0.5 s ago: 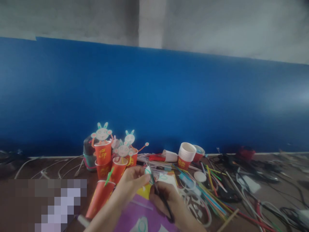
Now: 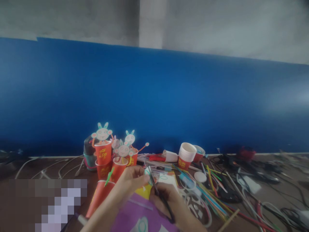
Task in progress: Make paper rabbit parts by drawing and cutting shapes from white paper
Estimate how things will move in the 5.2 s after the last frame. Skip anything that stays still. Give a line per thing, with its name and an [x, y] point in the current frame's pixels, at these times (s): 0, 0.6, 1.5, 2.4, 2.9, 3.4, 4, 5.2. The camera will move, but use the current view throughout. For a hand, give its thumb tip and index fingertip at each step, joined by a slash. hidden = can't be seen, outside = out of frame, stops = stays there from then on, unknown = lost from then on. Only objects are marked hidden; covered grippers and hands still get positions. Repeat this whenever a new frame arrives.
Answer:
black-handled scissors: [156, 189] [157, 187] [156, 189] [156, 194] [156, 197] [161, 190] [166, 182] [166, 189]
small paper rabbit ear with teal outline: [148, 171] [148, 170] [147, 173] [145, 182] [144, 189] [143, 193] [141, 193] [142, 199]
left hand: [151, 175]/[145, 182] [151, 172]/[146, 176] [150, 177]/[146, 181] [145, 184]/[142, 186] [143, 190]/[145, 189] [143, 195]/[147, 194] [137, 199]/[142, 197] [139, 197]/[147, 197]
right hand: [146, 196]/[154, 202] [146, 196]/[153, 200] [145, 198]/[153, 203] [148, 206]/[152, 206] [154, 212]/[155, 211] unknown

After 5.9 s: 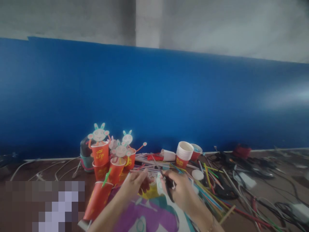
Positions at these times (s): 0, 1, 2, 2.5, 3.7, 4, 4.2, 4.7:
black-handled scissors: [167, 180] [172, 178] [174, 177] [171, 196] [154, 183] stops
white paper sheet with cutout hole: [164, 189] [164, 189] [168, 194] [147, 144] [151, 151] stops
white and teal marker pen: [146, 171] [152, 172] [118, 191] stops
left hand: [148, 170]/[150, 183] [141, 177]/[143, 171] [156, 193]/[154, 192] [141, 164]/[137, 168] [148, 173]/[144, 178] stops
right hand: [163, 181]/[159, 180] [173, 177]/[169, 172] [171, 177]/[166, 166] [172, 212]/[163, 204] [143, 197]/[148, 193] [143, 194]/[151, 192] stops

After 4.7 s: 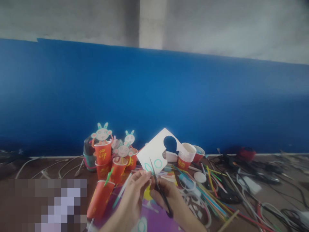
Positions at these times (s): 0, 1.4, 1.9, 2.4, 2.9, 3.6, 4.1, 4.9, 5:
white paper sheet with cutout hole: [159, 151] [161, 152] [166, 153] [164, 153] [165, 152] [168, 155] [169, 156] [173, 163] [173, 164]
right hand: [146, 195]/[154, 194] [148, 192]/[156, 197] [146, 193]/[152, 194] [148, 191]/[156, 197] [148, 190]/[157, 198] stops

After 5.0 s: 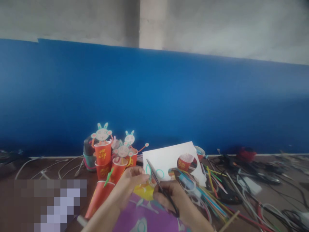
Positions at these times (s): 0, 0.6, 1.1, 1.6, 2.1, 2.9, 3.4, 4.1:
black-handled scissors: [159, 184] [160, 185] [159, 182] [156, 184] [160, 181] [167, 177] [157, 184] [157, 184]
white paper sheet with cutout hole: [173, 164] [174, 174] [179, 181] [164, 174] [170, 178] [174, 171] stops
left hand: [151, 175]/[146, 177] [147, 176]/[142, 174] [145, 169]/[141, 171] [148, 175]/[144, 177] [149, 178]/[149, 179] [159, 178]/[155, 182] [154, 175]/[150, 182] [155, 176]/[151, 182]
right hand: [150, 196]/[157, 201] [151, 199]/[159, 199] [160, 182]/[154, 195] [152, 192]/[144, 195] [153, 187]/[156, 195] [159, 177]/[159, 184] [146, 194]/[148, 192] [146, 192]/[146, 188]

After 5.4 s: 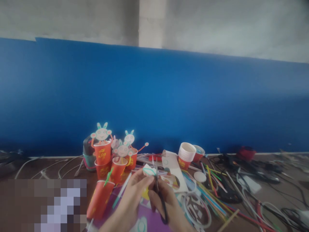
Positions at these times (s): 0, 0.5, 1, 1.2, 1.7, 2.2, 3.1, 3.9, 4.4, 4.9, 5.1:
small paper rabbit ear with teal outline: [150, 171] [149, 168] [149, 168] [149, 168] [148, 168] stops
left hand: [155, 176]/[154, 178] [154, 175]/[151, 178] [153, 175]/[148, 180] [152, 174]/[148, 178] [152, 174]/[149, 177] [152, 174]/[149, 177] [150, 173]/[143, 179] [149, 176]/[141, 181] [147, 170]/[139, 177] [148, 172]/[141, 179] [149, 172]/[141, 180]
right hand: [148, 189]/[150, 194] [146, 191]/[151, 195] [146, 190]/[151, 197] [144, 190]/[150, 195] [145, 190]/[150, 196] [144, 192]/[150, 196] [142, 194]/[148, 198] [143, 200]/[147, 203] [145, 198]/[148, 202] unknown

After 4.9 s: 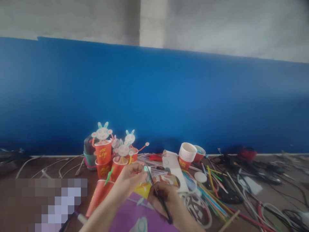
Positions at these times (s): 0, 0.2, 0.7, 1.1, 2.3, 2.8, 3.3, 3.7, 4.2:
black-handled scissors: [154, 188] [155, 187] [155, 187] [154, 188] hidden hidden hidden [163, 182] [163, 181]
small paper rabbit ear with teal outline: [147, 169] [147, 169] [147, 169] [147, 169] [145, 171] [145, 173] [143, 172] [153, 181] [150, 171]
left hand: [149, 172]/[142, 179] [150, 172]/[142, 180] [150, 172]/[142, 179] [150, 172]/[142, 179] [149, 175]/[141, 180] [147, 176]/[140, 180] [148, 175]/[141, 178] [152, 187]/[150, 189] [154, 174]/[151, 177]

